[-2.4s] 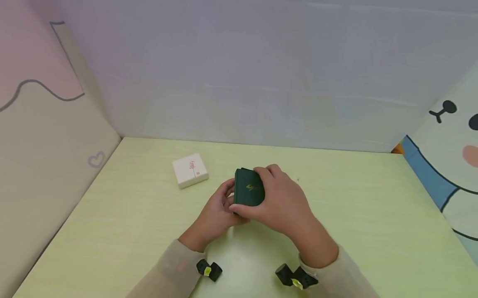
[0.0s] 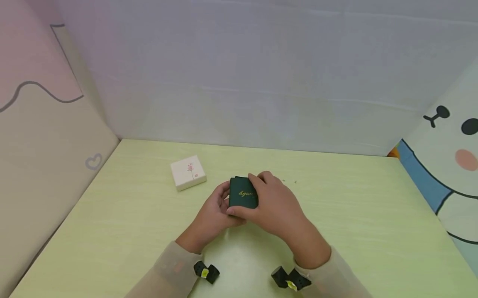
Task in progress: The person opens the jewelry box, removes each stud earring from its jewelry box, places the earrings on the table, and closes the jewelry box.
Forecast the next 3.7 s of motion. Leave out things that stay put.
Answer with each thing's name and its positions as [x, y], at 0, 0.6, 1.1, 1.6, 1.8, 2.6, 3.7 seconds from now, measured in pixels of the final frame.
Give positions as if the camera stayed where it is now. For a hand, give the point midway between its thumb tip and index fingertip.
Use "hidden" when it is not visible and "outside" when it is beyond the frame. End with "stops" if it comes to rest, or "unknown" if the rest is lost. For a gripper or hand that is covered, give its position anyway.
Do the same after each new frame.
dark green jewelry box lid: [245, 194] [246, 193] [248, 194] [250, 194] [249, 195] [261, 192] [295, 160]
dark green jewelry box base: hidden hidden [246, 212] [247, 213] [247, 214] [261, 211] [296, 174]
left hand: [240, 198] [240, 197] [240, 197] [240, 198] [239, 198] [252, 194] [286, 160]
right hand: [239, 192] [240, 192] [246, 194] [250, 198] [249, 198] [261, 197] [296, 163]

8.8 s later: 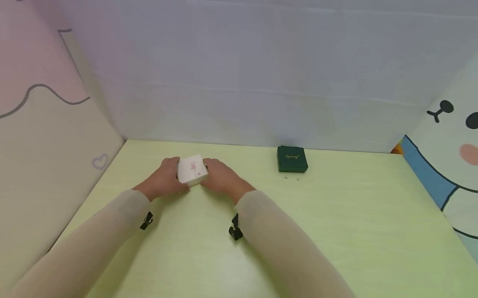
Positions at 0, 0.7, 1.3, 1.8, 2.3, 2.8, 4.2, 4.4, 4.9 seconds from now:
white box lid with pink flower: [192, 169] [194, 168] [212, 177] [224, 184] [241, 186] [252, 191] [250, 196] stops
left hand: [182, 173] [186, 174] [201, 180] [212, 188] [228, 189] [237, 193] [239, 199] stops
right hand: [202, 171] [204, 170] [220, 178] [231, 185] [245, 185] [252, 190] [251, 196] stops

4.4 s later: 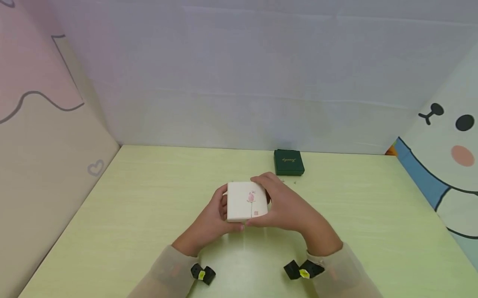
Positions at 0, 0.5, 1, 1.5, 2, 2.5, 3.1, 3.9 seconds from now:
white box lid with pink flower: [247, 200] [247, 199] [247, 199] [247, 199] [249, 197] [251, 194] [247, 184] [247, 161]
white box base with black insert: hidden hidden hidden hidden [244, 218] [240, 213] [247, 210] [248, 204]
right hand: [248, 201] [247, 200] [248, 202] [248, 200] [250, 198] [252, 196] [247, 186] [247, 162]

